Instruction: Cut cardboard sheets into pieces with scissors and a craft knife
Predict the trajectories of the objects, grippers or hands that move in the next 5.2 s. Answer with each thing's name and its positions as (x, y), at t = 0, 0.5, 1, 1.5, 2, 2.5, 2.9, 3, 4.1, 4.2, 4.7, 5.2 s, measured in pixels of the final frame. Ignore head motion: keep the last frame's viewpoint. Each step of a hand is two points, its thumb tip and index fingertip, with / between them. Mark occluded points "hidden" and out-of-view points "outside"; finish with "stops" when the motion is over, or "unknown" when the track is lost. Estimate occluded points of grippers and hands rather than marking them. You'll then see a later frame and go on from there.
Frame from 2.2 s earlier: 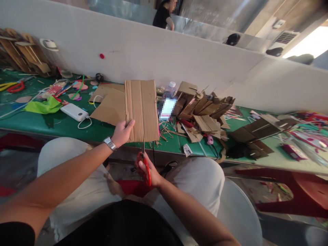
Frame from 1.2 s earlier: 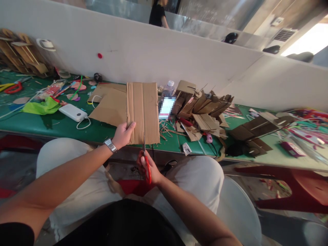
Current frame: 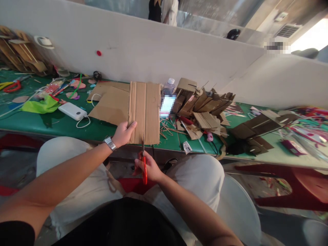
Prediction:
creased brown cardboard sheet: (145, 113) (144, 112) (144, 112) (148, 114) (149, 115) (148, 115) (148, 115) (148, 115) (149, 112) (149, 112) (148, 109) (151, 105)
left hand: (137, 122)/(128, 131) (137, 121)/(128, 131) (136, 121)/(127, 131) (140, 125)/(129, 134) (141, 126)/(132, 135) (140, 126)/(130, 135) (139, 126)/(131, 135) (140, 126)/(131, 135) (142, 128)/(133, 136) (142, 129)/(135, 134) (141, 130)/(134, 135) (141, 131)/(141, 128)
right hand: (135, 159)/(140, 159) (136, 158)/(139, 159) (136, 158)/(139, 159) (140, 157)/(141, 157) (140, 155)/(142, 158) stops

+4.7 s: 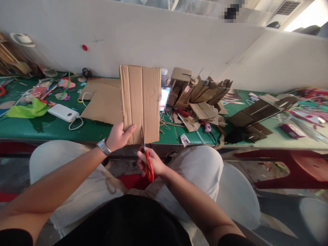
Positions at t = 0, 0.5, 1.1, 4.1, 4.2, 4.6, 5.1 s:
creased brown cardboard sheet: (140, 105) (144, 99) (159, 107) (171, 185) (161, 114) (143, 98) (136, 93)
red-handled scissors: (147, 158) (146, 158) (146, 159) hidden (145, 152) (142, 152) (142, 149)
left hand: (135, 126)/(128, 132) (135, 128)/(135, 125) (136, 131)/(136, 130) (131, 138)/(138, 137) (131, 133)/(132, 134) (130, 123)/(129, 126) (125, 118)/(122, 123)

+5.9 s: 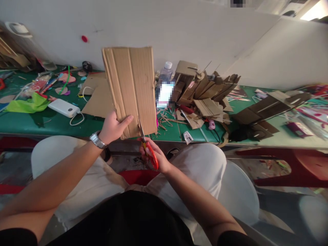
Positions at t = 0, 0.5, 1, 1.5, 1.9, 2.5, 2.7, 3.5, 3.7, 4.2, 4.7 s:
creased brown cardboard sheet: (132, 92) (134, 97) (135, 95) (136, 95) (135, 97) (138, 92) (137, 90) (150, 92) (151, 93) (128, 91) (128, 93)
left hand: (133, 117)/(130, 113) (138, 121)/(137, 117) (139, 123)/(139, 118) (138, 122)/(138, 116) (137, 123)/(137, 117) (137, 123)/(137, 117) (137, 123)/(137, 117) (132, 121)/(132, 116) (132, 120)/(132, 115) (128, 115)/(129, 115) (125, 111)/(125, 114)
right hand: (146, 148)/(139, 141) (146, 145)/(143, 140) (147, 142)/(143, 139) (146, 142)/(142, 139) (146, 142)/(141, 139) (147, 142)/(141, 140) (147, 142)/(141, 140) (148, 142)/(142, 142) (148, 142)/(142, 141) (146, 145)/(141, 145) (147, 144)/(140, 145)

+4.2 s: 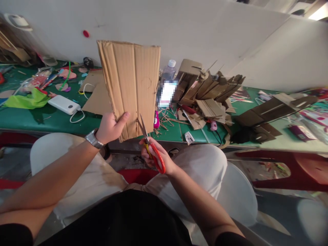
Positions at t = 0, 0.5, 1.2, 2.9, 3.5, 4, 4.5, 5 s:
creased brown cardboard sheet: (131, 90) (130, 91) (128, 91) (152, 131) (149, 142) (148, 133) (145, 131) (122, 104)
red-handled scissors: (150, 146) (151, 147) (151, 147) (177, 141) (167, 148) (167, 142) (168, 141) (182, 127)
left hand: (130, 114)/(131, 114) (127, 110)/(127, 112) (126, 108)/(128, 110) (139, 126)/(138, 139) (141, 133)/(153, 142) (144, 133)/(147, 134) (142, 132)/(145, 129) (124, 111)/(122, 105)
right hand: (148, 145)/(142, 145) (148, 144)/(142, 145) (148, 146)/(142, 145) (164, 138)/(158, 132) (156, 146)/(150, 134) (156, 138)/(154, 129) (158, 136)/(158, 131) (177, 125)/(179, 122)

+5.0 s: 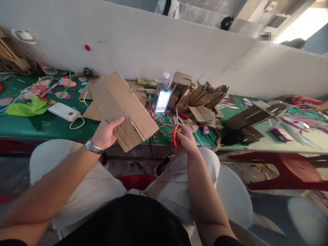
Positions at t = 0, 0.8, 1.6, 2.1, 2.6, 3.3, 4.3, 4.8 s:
creased brown cardboard sheet: (123, 111) (131, 129) (135, 121) (101, 103) (114, 109) (122, 112) stops
red-handled scissors: (177, 131) (167, 142) (165, 141) (147, 152) (141, 159) (139, 161) (134, 163) (137, 164)
left hand: (125, 118)/(122, 112) (122, 121)/(130, 119) (132, 128)/(132, 125) (106, 109)/(102, 107) (115, 114)/(112, 112) (123, 120)/(120, 117) (119, 117)/(117, 115) (120, 118)/(118, 116)
right hand: (173, 130)/(174, 127) (167, 141)/(158, 138) (155, 141)/(159, 139) (139, 154)/(137, 150) (132, 169)/(130, 155) (129, 170)/(128, 157) (132, 176)/(129, 149) (134, 165)/(127, 154)

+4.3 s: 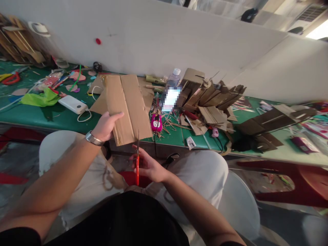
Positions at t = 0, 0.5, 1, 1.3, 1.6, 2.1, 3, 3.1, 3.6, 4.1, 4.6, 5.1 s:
creased brown cardboard sheet: (128, 109) (129, 110) (127, 109) (127, 108) (128, 109) (128, 108) (127, 108) (127, 108) (132, 104) (139, 110) (142, 112) (141, 112)
red-handled scissors: (138, 161) (141, 162) (141, 160) (140, 161) (141, 161) (140, 160) (140, 160) (140, 160) (142, 157) (147, 156) (148, 159) (148, 160)
left hand: (125, 113)/(124, 110) (126, 114)/(125, 111) (126, 114)/(124, 111) (126, 113)/(123, 110) (126, 114)/(123, 111) (126, 114)/(124, 111) (126, 114)/(124, 110) (126, 114)/(124, 110) (132, 119)/(131, 114) (140, 130)/(141, 123) stops
right hand: (134, 173)/(133, 146) (138, 163)/(131, 151) (138, 161)/(131, 151) (137, 163)/(131, 153) (138, 161)/(131, 152) (138, 161)/(132, 153) (136, 162)/(131, 154) (136, 162)/(131, 154) (138, 159)/(134, 152) (143, 155)/(139, 152) (140, 156)/(140, 156) (138, 155)/(138, 152)

